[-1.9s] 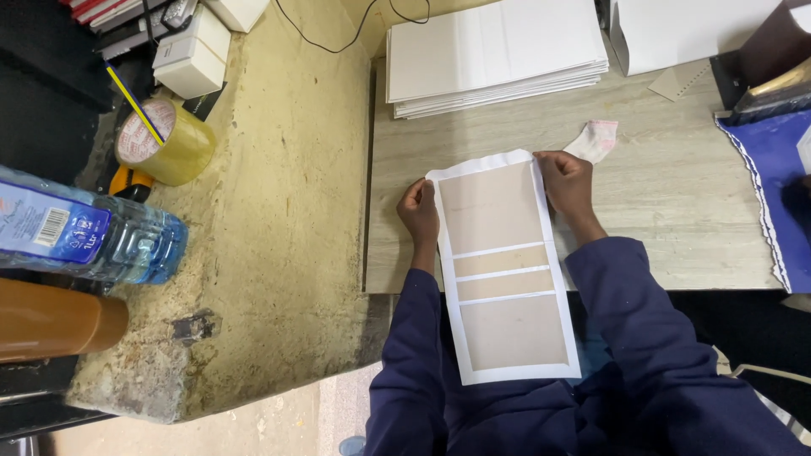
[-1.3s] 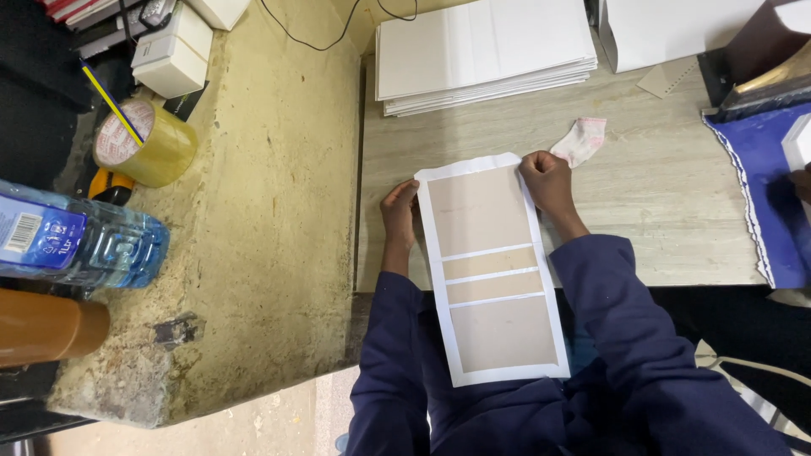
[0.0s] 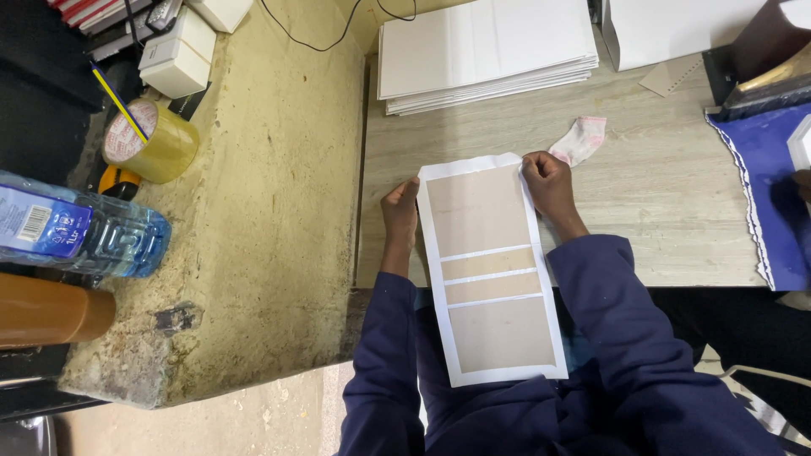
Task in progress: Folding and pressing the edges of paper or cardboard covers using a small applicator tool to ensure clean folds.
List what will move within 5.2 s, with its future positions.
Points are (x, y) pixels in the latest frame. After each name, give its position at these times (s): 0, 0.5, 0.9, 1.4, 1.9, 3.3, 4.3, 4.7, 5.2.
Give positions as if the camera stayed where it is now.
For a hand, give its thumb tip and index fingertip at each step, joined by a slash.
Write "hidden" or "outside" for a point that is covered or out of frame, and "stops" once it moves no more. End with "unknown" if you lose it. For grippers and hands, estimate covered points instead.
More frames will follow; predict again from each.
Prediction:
small pink and white sock: (580, 139) (580, 139) (580, 139) (580, 139) (580, 139) (564, 129) (466, 170) (448, 169) (454, 184)
left hand: (416, 180)/(421, 180) (421, 185)/(426, 182) (423, 191)/(422, 184) (428, 194)/(431, 186) (439, 209)/(432, 190) (451, 210)/(458, 190) (449, 206)/(453, 188) (464, 207)/(460, 205) (462, 211)/(455, 222)
right hand: (528, 160)/(522, 165) (527, 162)/(522, 168) (517, 160)/(514, 174) (442, 216)/(452, 179) (450, 205)/(455, 199) (566, 136)/(561, 123) (476, 185)/(476, 184) (458, 177)/(461, 176) (466, 189)/(470, 190)

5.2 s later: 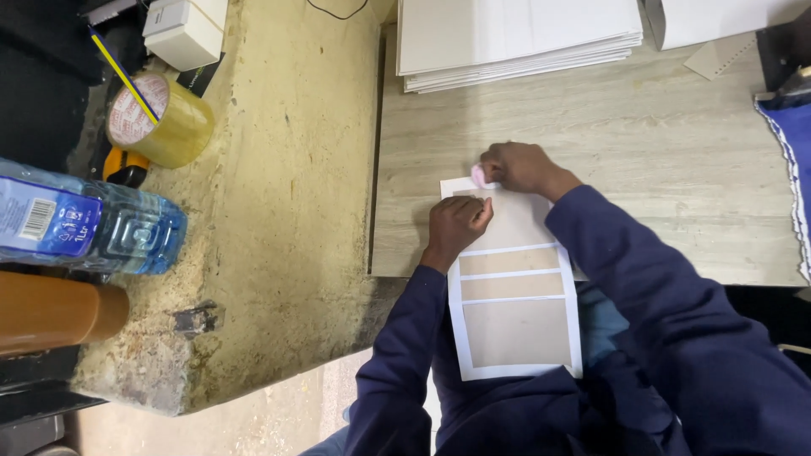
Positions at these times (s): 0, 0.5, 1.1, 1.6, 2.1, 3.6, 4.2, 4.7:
white paper-wrapped cardboard cover: (509, 275) (509, 274) (535, 268) (462, 145) (512, 172) stops
small pink and white sock: (483, 175) (595, 156) (598, 159) (607, 152) (582, 160) (511, 158) (500, 211) (461, 129)
left hand: (487, 203)/(479, 214) (421, 272)/(427, 278) (492, 253)/(496, 250) (482, 196)/(494, 178) (478, 198)/(457, 172) (472, 186)/(449, 164) (456, 185)/(438, 167) (442, 186)/(437, 169)
right hand: (488, 178)/(492, 179) (598, 158)/(606, 162) (597, 160)/(605, 163) (610, 157)/(614, 157) (574, 181)/(577, 173) (512, 178)/(503, 172) (500, 233)/(495, 228) (468, 141)/(467, 144)

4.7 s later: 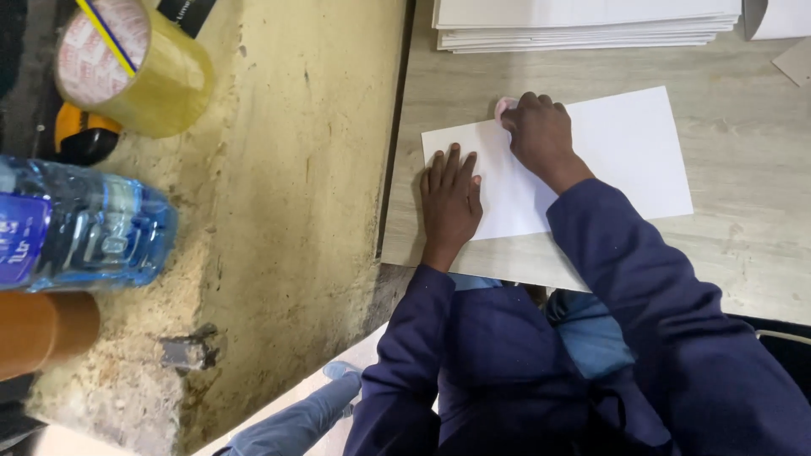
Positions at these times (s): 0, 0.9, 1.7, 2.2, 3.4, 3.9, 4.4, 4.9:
small pink and white sock: (507, 110) (504, 135) (633, 168) (651, 96) (690, 168) (538, 186) (684, 132) (519, 191)
right hand: (509, 123)/(507, 126) (510, 141)/(511, 143) (639, 177)/(645, 176) (652, 106)/(657, 106) (688, 178)/(692, 178) (546, 194)/(550, 190) (680, 140)/(682, 142) (521, 206)/(524, 200)

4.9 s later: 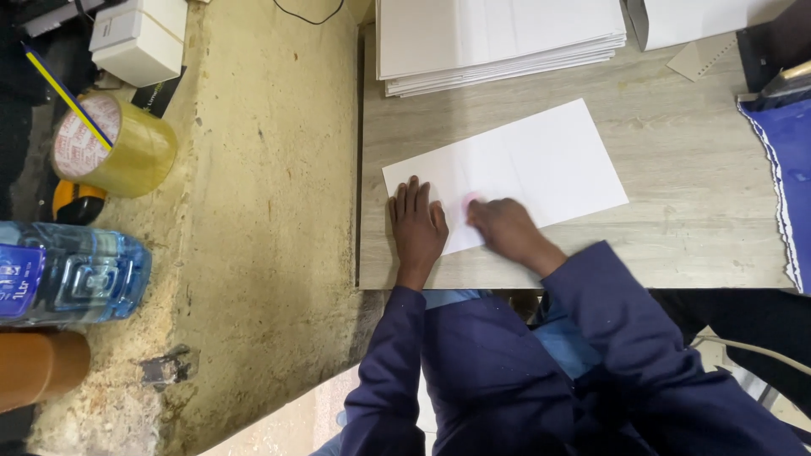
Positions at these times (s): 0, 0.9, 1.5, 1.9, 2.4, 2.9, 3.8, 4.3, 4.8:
small pink and white sock: (471, 205) (539, 178) (584, 159) (565, 148) (542, 135) (400, 168) (411, 162) (395, 178) (580, 120)
left hand: (436, 204)/(426, 185) (399, 198)/(402, 181) (403, 211)/(412, 185) (403, 207)/(395, 185) (398, 205)/(383, 187) (393, 211)/(375, 189) (395, 212)/(380, 194) (395, 211)/(384, 192) (394, 209)/(376, 194)
right hand: (475, 218)/(478, 213) (421, 217)/(423, 215) (578, 177)/(587, 175) (414, 267)/(417, 267) (523, 149)/(531, 150) (400, 196)/(394, 171) (418, 184)/(413, 182) (402, 190)/(402, 190) (578, 131)/(582, 128)

